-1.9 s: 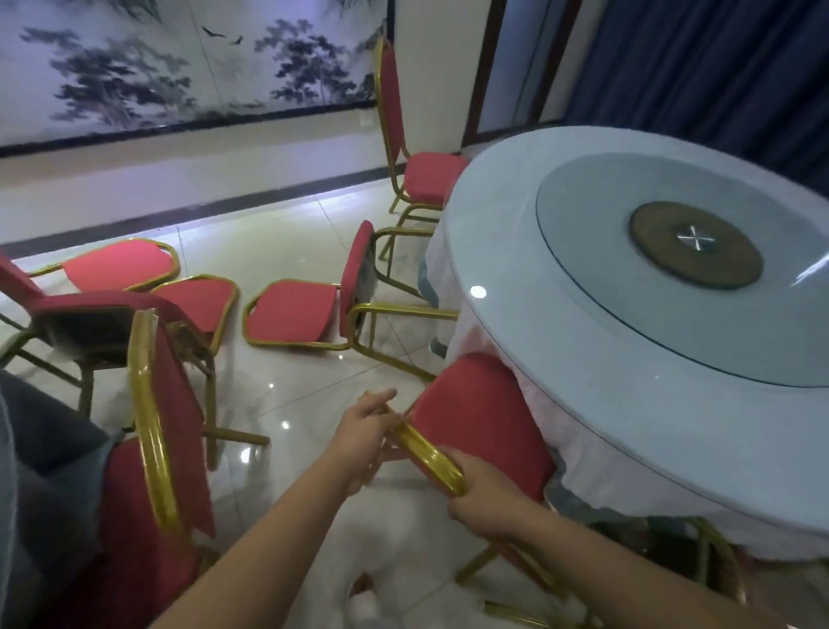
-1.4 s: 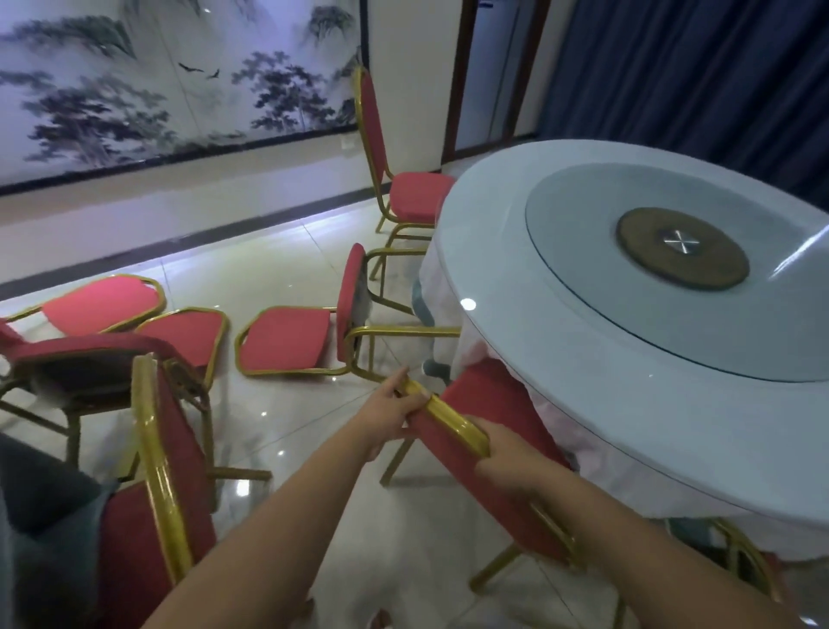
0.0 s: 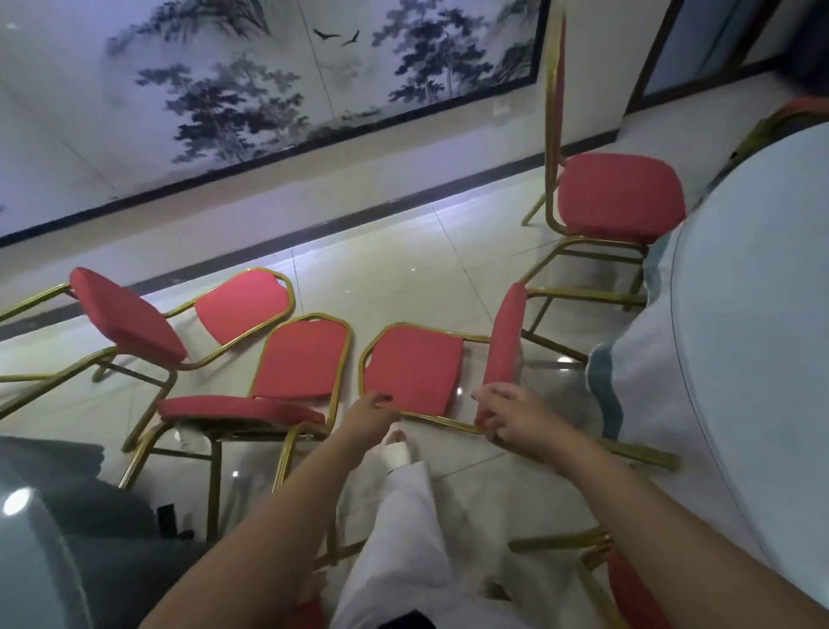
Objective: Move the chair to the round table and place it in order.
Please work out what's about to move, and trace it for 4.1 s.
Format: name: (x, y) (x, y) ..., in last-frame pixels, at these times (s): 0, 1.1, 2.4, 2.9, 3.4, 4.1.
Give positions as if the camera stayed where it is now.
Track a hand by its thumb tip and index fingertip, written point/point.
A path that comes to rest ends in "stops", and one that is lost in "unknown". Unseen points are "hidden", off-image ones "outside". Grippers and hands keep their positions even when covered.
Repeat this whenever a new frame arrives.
red chair with gold frame: (266, 402) (266, 402) (266, 402) (266, 402) (291, 370) (272, 320)
left hand: (397, 416)/(393, 400) (243, 231)/(240, 238) (253, 220)/(250, 222) (314, 270)/(318, 275) (335, 342)/(346, 344) (328, 300)/(348, 304)
right hand: (471, 389)/(468, 400) (265, 148)/(270, 154) (189, 179)/(190, 176) (252, 263)/(247, 271) (273, 343)/(260, 348) (260, 295)/(263, 295)

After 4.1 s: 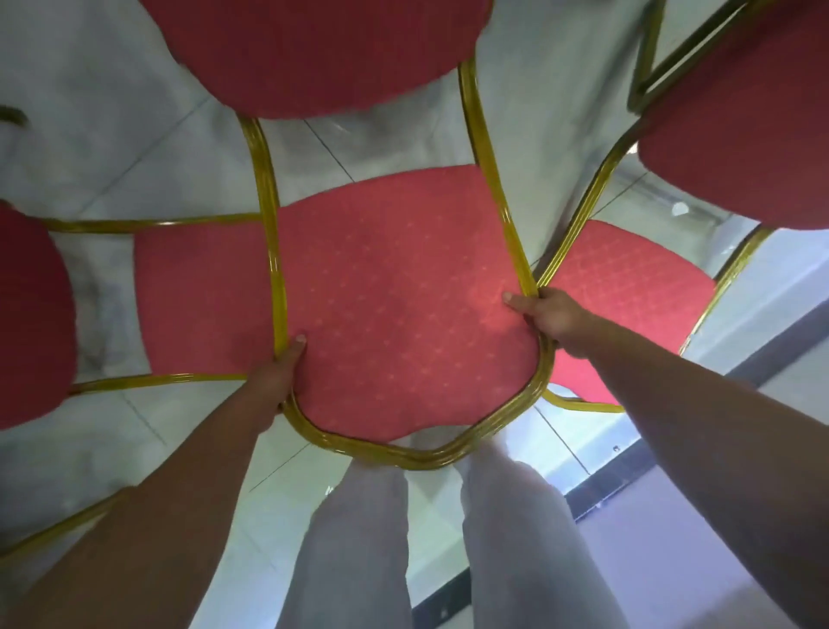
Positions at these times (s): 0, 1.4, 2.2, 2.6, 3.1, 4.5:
red chair with gold frame: (376, 208) hidden outside outside hidden hidden
red chair with gold frame: (693, 214) (693, 214) (693, 214) (693, 214) (693, 214) (618, 266)
right hand: (500, 294)/(507, 305) outside unknown

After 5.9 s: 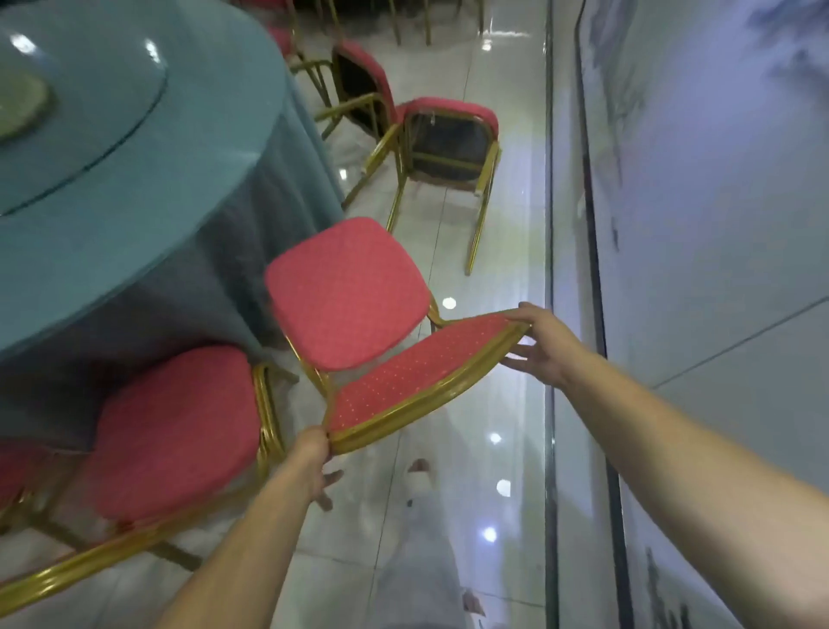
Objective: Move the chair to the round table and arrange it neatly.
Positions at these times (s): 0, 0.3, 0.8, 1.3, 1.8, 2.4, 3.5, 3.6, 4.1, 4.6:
red chair with gold frame: (369, 331) (346, 306) (310, 290) stops
red chair with gold frame: (447, 145) (447, 145) (447, 145) (447, 145) (447, 145) (447, 145) (449, 138) (448, 140) (472, 95) (487, 74)
left hand: (324, 429)/(341, 427) (296, 348)/(308, 348) (301, 269)/(309, 263) (422, 189)/(427, 184) (451, 121)/(452, 131) (444, 70)/(444, 77) (424, 119)/(417, 127) (424, 122)/(415, 133) (445, 74)/(438, 84) (450, 62)/(438, 67)
right hand: (502, 317)/(509, 305) (438, 219)/(446, 207) (453, 186)/(452, 193) (549, 148)/(549, 156) (539, 112)/(542, 123) (531, 67)/(535, 78) (480, 127)/(484, 132) (476, 128)/(482, 137) (501, 90)/(506, 105) (512, 80)/(524, 92)

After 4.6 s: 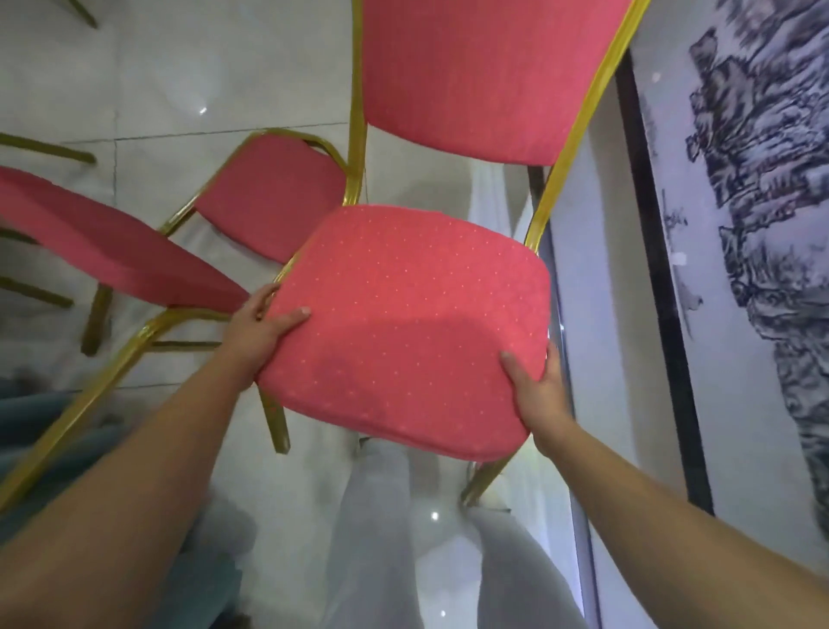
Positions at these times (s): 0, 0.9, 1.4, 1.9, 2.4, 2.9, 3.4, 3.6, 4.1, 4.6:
red chair with gold frame: (421, 285) outside (298, 565) (273, 561) outside outside outside stops
left hand: (310, 306)/(282, 283) outside outside/(353, 545) outside/(227, 533) outside unknown
right hand: (502, 347)/(531, 335) outside (413, 403)/(404, 245) (179, 627)/(128, 554) outside (274, 545)/(289, 524) (244, 164)/(267, 184) (265, 93)/(289, 111) outside outside

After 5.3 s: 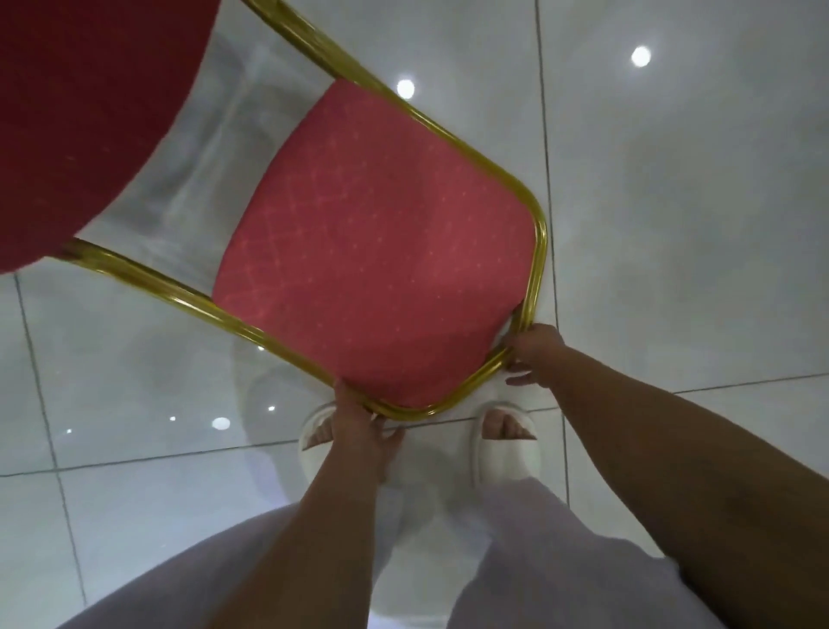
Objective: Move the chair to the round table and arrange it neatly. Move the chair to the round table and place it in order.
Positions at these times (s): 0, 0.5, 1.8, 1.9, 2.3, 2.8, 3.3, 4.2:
red chair with gold frame: (285, 195) hidden outside outside outside hidden hidden hidden
left hand: (345, 369)/(372, 383) outside unknown

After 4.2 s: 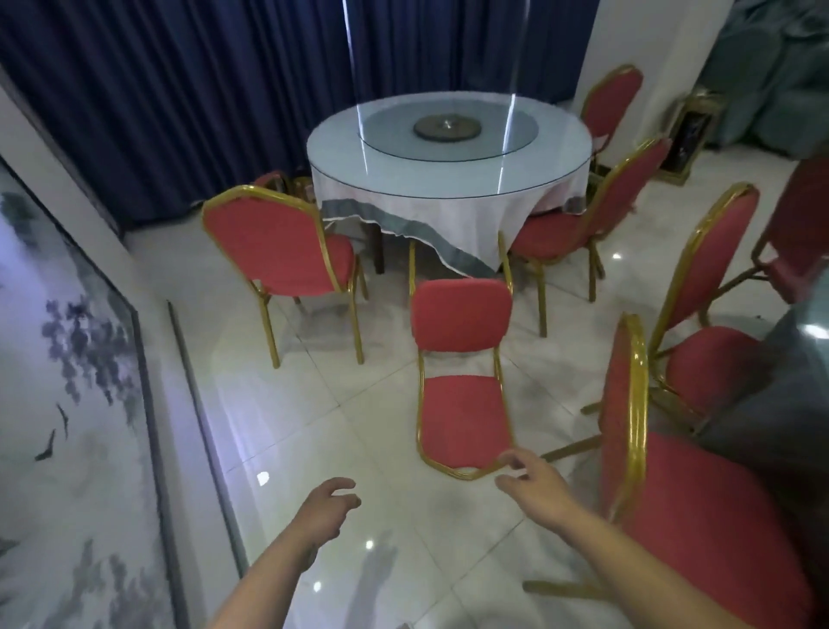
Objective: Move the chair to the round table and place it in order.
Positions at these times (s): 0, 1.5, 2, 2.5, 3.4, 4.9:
red chair with gold frame: (462, 357) (459, 385) (455, 360) (442, 272) (430, 287) (430, 287)
red chair with gold frame: (291, 257) (291, 257) (291, 257) (291, 257) (291, 257) (239, 186)
right hand: (497, 478)/(495, 459) (490, 428)/(496, 434) (493, 403)/(499, 412) (505, 309)/(508, 310) (425, 178)/(423, 178) (189, 149)/(187, 147)

